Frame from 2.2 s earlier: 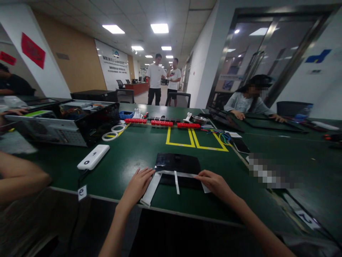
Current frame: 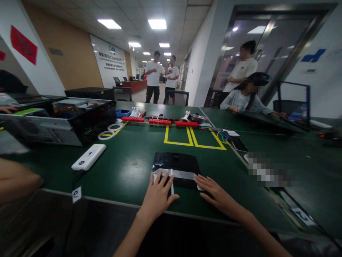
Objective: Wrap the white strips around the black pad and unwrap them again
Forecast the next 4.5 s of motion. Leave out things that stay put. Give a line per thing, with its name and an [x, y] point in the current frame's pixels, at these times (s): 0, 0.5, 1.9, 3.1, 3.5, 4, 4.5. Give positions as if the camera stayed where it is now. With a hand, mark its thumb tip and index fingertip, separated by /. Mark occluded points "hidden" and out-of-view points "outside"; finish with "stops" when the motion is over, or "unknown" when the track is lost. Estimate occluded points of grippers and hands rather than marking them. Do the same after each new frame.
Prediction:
black pad: [176, 168] [176, 169] [224, 166] [228, 167] [228, 167] [225, 165] [209, 165]
white ribbon strip with tape tabs: [173, 173] [171, 173] [220, 166] [239, 151] [240, 152] [237, 150] [237, 150]
left hand: [178, 195]/[175, 175] [143, 171]/[145, 164] [141, 174]/[143, 167] stops
right hand: [201, 194]/[192, 179] [178, 177]/[172, 167] [216, 174]/[210, 157] [260, 163]/[260, 162] [259, 165]/[259, 163] [230, 166]/[227, 162] [208, 177]/[204, 166]

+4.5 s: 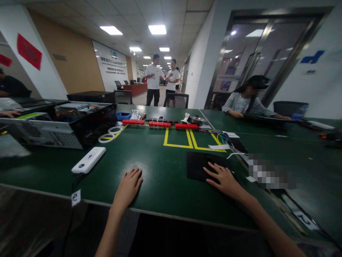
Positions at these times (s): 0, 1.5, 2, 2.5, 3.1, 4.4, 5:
black pad: [208, 167] [175, 170] stops
white ribbon strip with tape tabs: [237, 153] [238, 153] [235, 146] [182, 160] [171, 172] stops
left hand: [141, 178]/[142, 170] [149, 187]/[153, 177] [149, 187]/[153, 176] [141, 177]/[146, 169] [173, 193]/[173, 174] [178, 197]/[173, 176] [177, 196]/[173, 175]
right hand: [207, 179]/[203, 168] [247, 163]/[249, 160] [245, 159]/[244, 157] [205, 166]/[198, 163] [191, 176]/[181, 173] [189, 187]/[182, 178] [191, 198]/[184, 178]

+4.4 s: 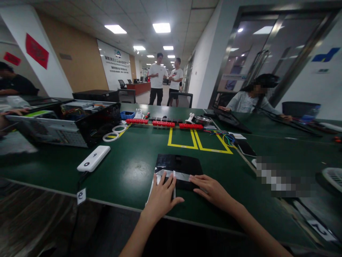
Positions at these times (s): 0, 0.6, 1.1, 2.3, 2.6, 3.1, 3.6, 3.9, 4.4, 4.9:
black pad: [179, 171] [179, 171] [179, 171] [209, 168] [226, 170] [231, 172] [231, 172] [231, 172] [231, 172] [225, 171]
white ribbon strip with tape tabs: [175, 176] [176, 176] [174, 176] [207, 171] [222, 172] [225, 172] [233, 156] [235, 145] [235, 153] [234, 153]
left hand: [184, 200]/[178, 177] [183, 198]/[178, 177] [160, 181]/[160, 166] [140, 178]/[142, 170] unknown
right hand: [196, 190]/[188, 180] [197, 201]/[190, 180] [196, 189]/[189, 173] [204, 181]/[197, 163] [219, 178]/[212, 163] [249, 186]/[240, 173] [256, 164]/[249, 160] [256, 155]/[253, 153] [237, 159]/[233, 156] [228, 178]/[225, 159]

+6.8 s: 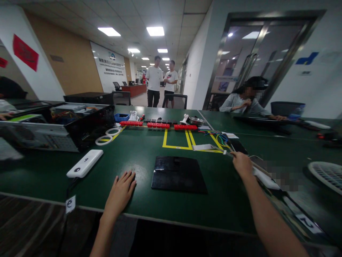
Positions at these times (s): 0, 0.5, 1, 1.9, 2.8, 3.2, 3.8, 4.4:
white ribbon strip with tape tabs: [227, 151] [196, 160] [178, 176] [178, 177] [175, 179] [175, 178] [175, 180] [171, 181]
right hand: [235, 156]/[230, 152] [203, 161]/[199, 160] [189, 178]/[183, 178] [185, 183]/[180, 179] [185, 186]/[180, 185] [185, 187]/[180, 185] [186, 182]/[181, 181] [162, 193]/[158, 174]

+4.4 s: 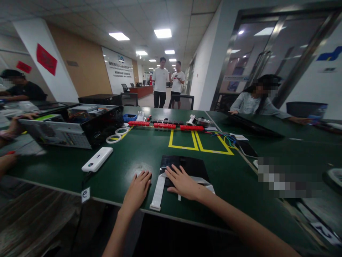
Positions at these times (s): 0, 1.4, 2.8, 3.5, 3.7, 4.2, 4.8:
black pad: [185, 173] [235, 172] [230, 170] [187, 175] [182, 174] [179, 174] [181, 170]
white ribbon strip with tape tabs: [177, 178] [229, 173] [238, 159] [238, 159] [238, 159] [238, 159] [241, 160]
left hand: [150, 181]/[152, 174] [150, 181]/[152, 174] [151, 182]/[153, 174] [152, 182]/[153, 174] [156, 186]/[154, 174] [154, 186]/[158, 175] [159, 186]/[158, 175]
right hand: [167, 190]/[164, 172] [240, 180]/[228, 166] [231, 175]/[229, 169] [189, 187]/[184, 171] [181, 185]/[178, 170] [193, 169]/[191, 159] [244, 167]/[241, 165]

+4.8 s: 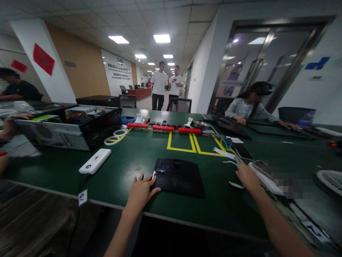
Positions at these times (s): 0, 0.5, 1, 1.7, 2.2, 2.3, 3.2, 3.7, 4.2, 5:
black pad: [178, 176] [178, 176] [178, 176] [178, 176] [178, 176] [178, 176] [178, 176] [178, 176] [180, 172] [227, 173]
white ribbon strip with tape tabs: [237, 162] [223, 144] [177, 175] [177, 174] [178, 174] [178, 174] [178, 174] [177, 175] [174, 175] [224, 175]
left hand: [158, 188]/[157, 177] [161, 184]/[159, 174] [155, 179]/[159, 172] [163, 190]/[166, 178] [161, 188]/[165, 177] [161, 187]/[164, 177] [159, 185]/[162, 178] [147, 177]/[151, 170] [146, 178]/[151, 174] [147, 179]/[151, 175]
right hand: [240, 169]/[237, 167] [229, 152]/[225, 148] [186, 179]/[177, 176] [182, 181]/[175, 177] [182, 182]/[175, 178] [182, 182]/[175, 177] [181, 199]/[171, 183] [179, 193]/[169, 178] [163, 187]/[160, 169] [218, 174]/[210, 165]

